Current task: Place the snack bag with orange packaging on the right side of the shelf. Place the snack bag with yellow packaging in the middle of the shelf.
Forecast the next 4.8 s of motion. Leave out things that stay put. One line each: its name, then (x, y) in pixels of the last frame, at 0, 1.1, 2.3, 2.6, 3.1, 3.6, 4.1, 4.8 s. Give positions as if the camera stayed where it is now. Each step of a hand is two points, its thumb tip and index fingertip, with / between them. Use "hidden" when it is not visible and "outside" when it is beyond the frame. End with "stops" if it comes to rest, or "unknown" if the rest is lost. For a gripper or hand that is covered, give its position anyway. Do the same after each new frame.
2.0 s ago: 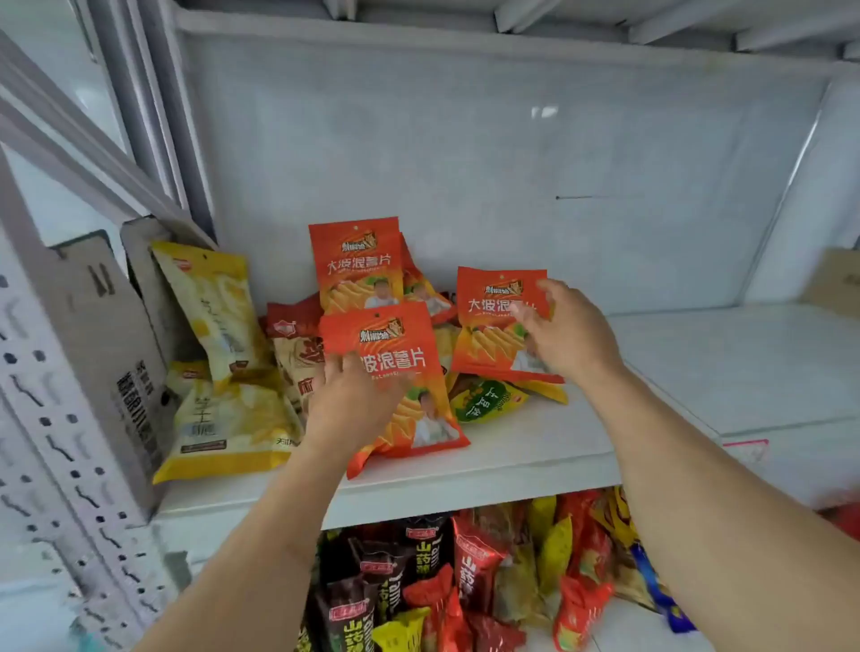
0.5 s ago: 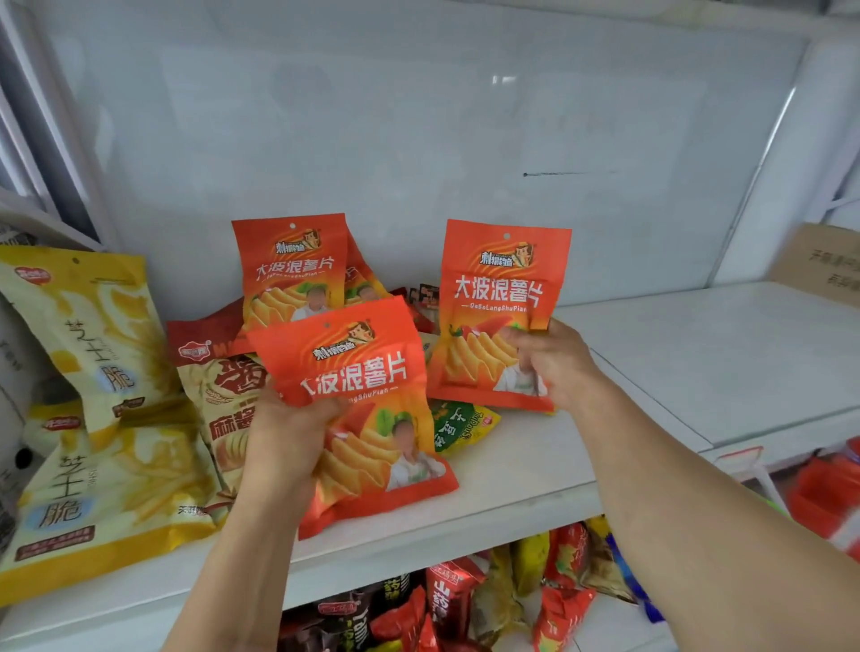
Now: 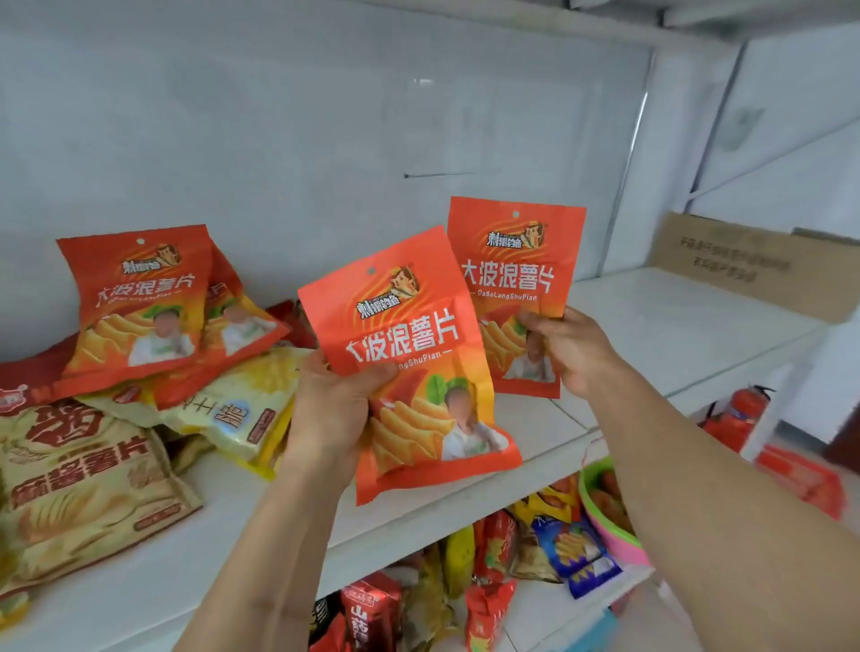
orange chip bag: (410, 363) (661, 275) (638, 252) (640, 246) stops
orange chip bag: (513, 293) (694, 248) (650, 238) (630, 209) stops
yellow cheese snack bag: (231, 406) (231, 406) (231, 406) (231, 406) (231, 406) (231, 406) (231, 406) (333, 369)
left hand: (397, 371)/(386, 344) (669, 267)/(657, 264) (639, 241)/(630, 242) (644, 236)/(635, 237) (630, 242)/(611, 252) (604, 320)/(609, 319) (525, 356)/(520, 362) (374, 318)/(327, 323)
right hand: (516, 316)/(519, 321) (708, 258)/(707, 263) (682, 217)/(652, 238) (662, 249)/(655, 245) (657, 249)/(660, 245) (631, 292)/(622, 293) (541, 325)/(526, 329) (412, 308)/(413, 314)

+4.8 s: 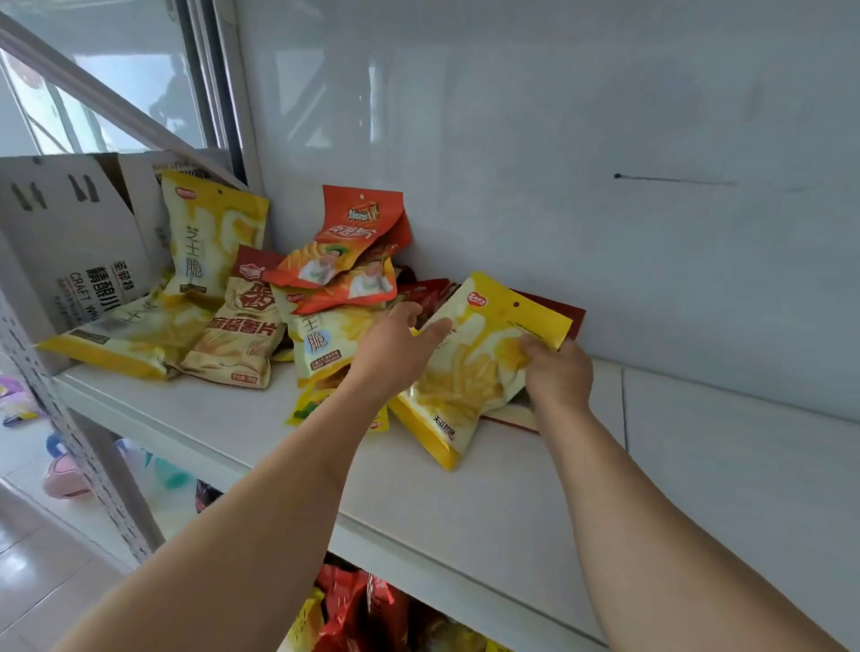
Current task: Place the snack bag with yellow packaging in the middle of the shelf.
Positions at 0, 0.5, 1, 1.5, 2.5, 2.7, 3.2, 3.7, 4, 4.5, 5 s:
yellow cheese snack bag: (473, 363) (445, 334) (389, 299) (327, 269) (398, 296) (436, 315) (603, 369) outside outside outside outside
yellow cheese snack bag: (327, 336) (327, 336) (337, 347) (349, 360) (465, 382) (540, 354) (818, 437) outside outside outside outside
left hand: (447, 315)/(418, 303) (428, 311)/(422, 301) (379, 298)/(394, 300) (315, 264)/(324, 266) (382, 291)/(396, 297) (418, 311)/(429, 308) (579, 370)/(595, 365) outside outside outside outside
right hand: (526, 329)/(528, 338) (498, 274)/(497, 279) (513, 286)/(477, 303) (383, 317)/(377, 322) (477, 392)/(489, 387) (532, 416)/(542, 391) (793, 480)/(793, 465) outside outside outside outside

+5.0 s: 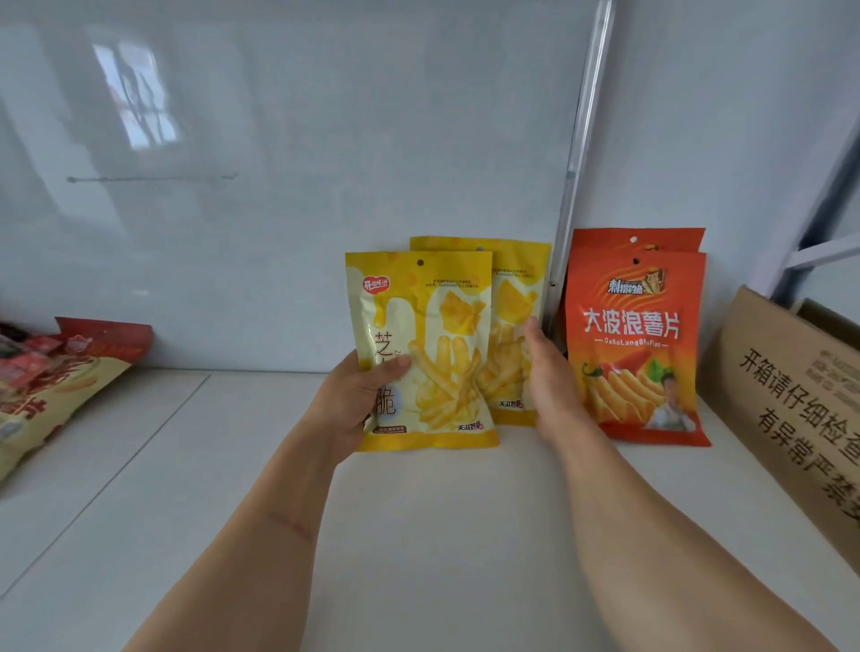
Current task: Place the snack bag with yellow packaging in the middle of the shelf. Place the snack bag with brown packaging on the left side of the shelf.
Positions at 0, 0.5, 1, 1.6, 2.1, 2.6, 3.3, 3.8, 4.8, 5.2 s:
yellow cheese snack bag: (422, 350) (469, 325) (469, 324) (477, 326) stops
yellow cheese snack bag: (508, 329) (545, 281) (545, 281) (545, 281) hidden hidden hidden hidden hidden hidden
brown and cream chip bag: (64, 383) (64, 383) (64, 383) (64, 383) (64, 383) (54, 399) (78, 412) outside outside outside
left hand: (410, 361)/(414, 350) (461, 341)/(456, 331) (456, 337)/(426, 325) (238, 456)/(231, 455) outside outside outside outside outside outside
right hand: (529, 316)/(512, 327) (517, 316)/(529, 324) (501, 335)/(546, 338) (337, 444)/(346, 449) (3, 451)/(38, 454) outside/(48, 380) outside/(49, 411) outside outside outside

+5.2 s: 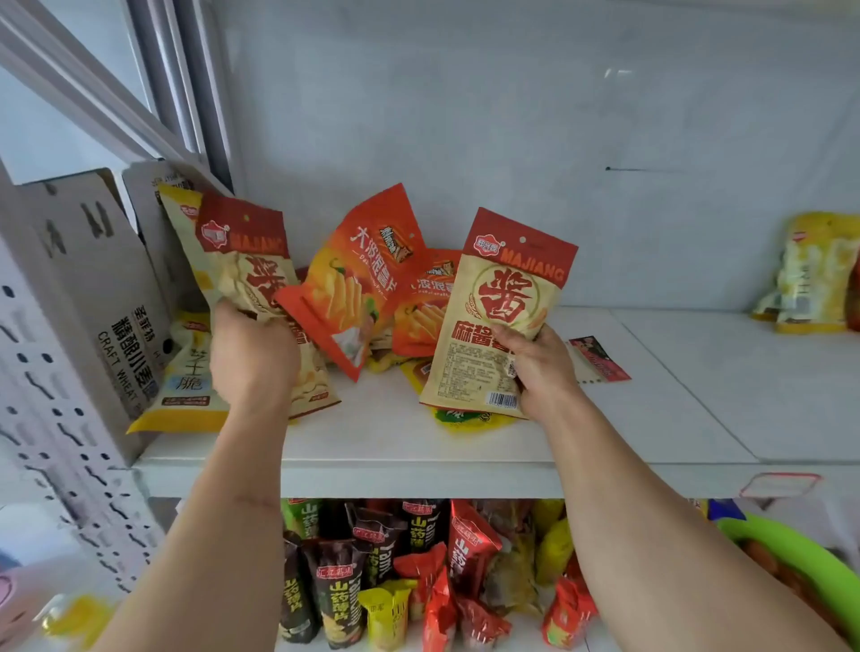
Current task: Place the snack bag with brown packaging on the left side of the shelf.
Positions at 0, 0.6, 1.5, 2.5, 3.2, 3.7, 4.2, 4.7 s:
brown and cream chip bag: (499, 313) (530, 308) (499, 289) (783, 296) (768, 263) (772, 253) (781, 234) (781, 234)
brown and cream chip bag: (262, 298) (295, 202) (337, 188) (711, 289) (746, 278) (746, 270) (737, 272) (743, 280)
left hand: (263, 322)/(236, 309) (299, 262)/(263, 230) (342, 219)/(327, 199) (716, 289)/(691, 288) (747, 274)/(725, 274) (742, 271)/(726, 270) (741, 271)/(725, 271) (739, 277)/(693, 276)
right hand: (486, 327)/(496, 322) (516, 326)/(530, 322) (488, 308)/(497, 297) (783, 307)/(779, 300) (760, 277)/(761, 265) (803, 242)/(752, 251) (762, 257)/(736, 279) (770, 272)/(762, 285)

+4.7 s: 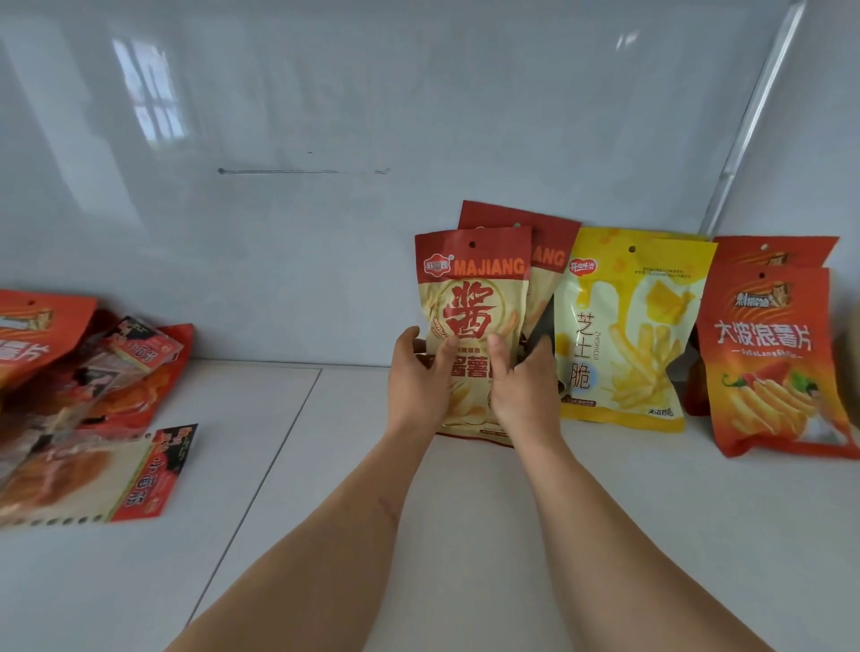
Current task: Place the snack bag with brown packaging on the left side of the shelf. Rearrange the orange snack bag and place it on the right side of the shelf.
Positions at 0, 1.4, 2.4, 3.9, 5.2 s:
orange chip bag: (34, 336) (29, 371) outside outside (715, 405)
left hand: (451, 332)/(415, 324) outside outside outside (697, 417)/(683, 398)
right hand: (491, 326)/(534, 337) outside/(30, 377) outside (9, 462)/(34, 462) outside

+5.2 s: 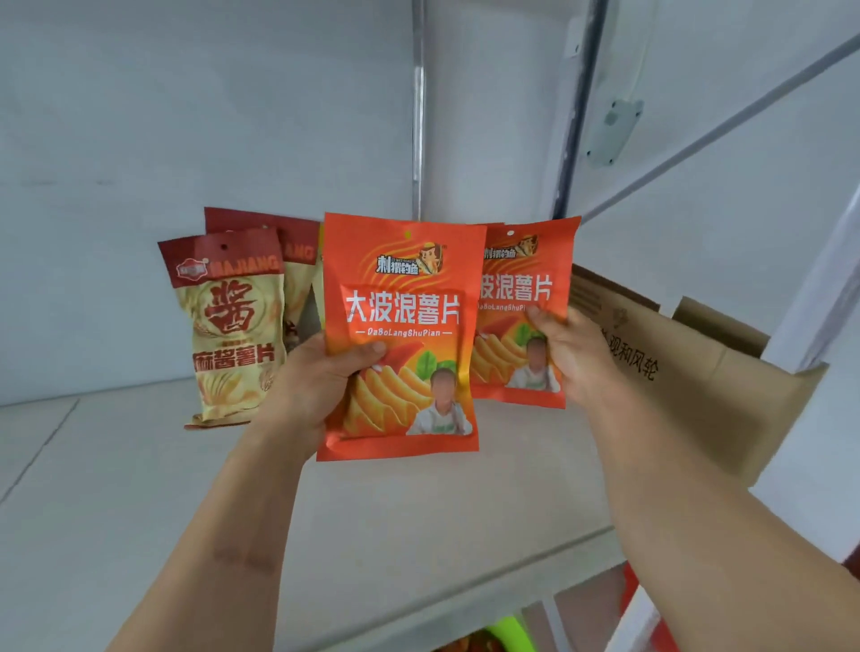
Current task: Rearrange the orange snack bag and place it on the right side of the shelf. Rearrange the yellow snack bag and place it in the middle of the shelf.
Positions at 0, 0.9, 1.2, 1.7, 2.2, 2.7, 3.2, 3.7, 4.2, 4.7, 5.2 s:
orange chip bag: (520, 313) (536, 291) (536, 248) (536, 248) (536, 248) (536, 248) hidden hidden hidden hidden hidden
orange chip bag: (400, 336) (497, 314) (500, 305) (494, 303) (502, 315) (518, 333) hidden hidden hidden hidden hidden
left hand: (385, 345)/(384, 337) (477, 326)/(464, 317) (487, 314)/(472, 310) (482, 312)/(464, 310) (452, 338)/(430, 333) (299, 425)/(285, 437) outside outside unknown
right hand: (526, 306)/(522, 305) (539, 270)/(503, 292) (527, 290)/(518, 292) (503, 304)/(508, 297) (509, 306)/(535, 290) (357, 398)/(355, 401) outside outside outside unknown

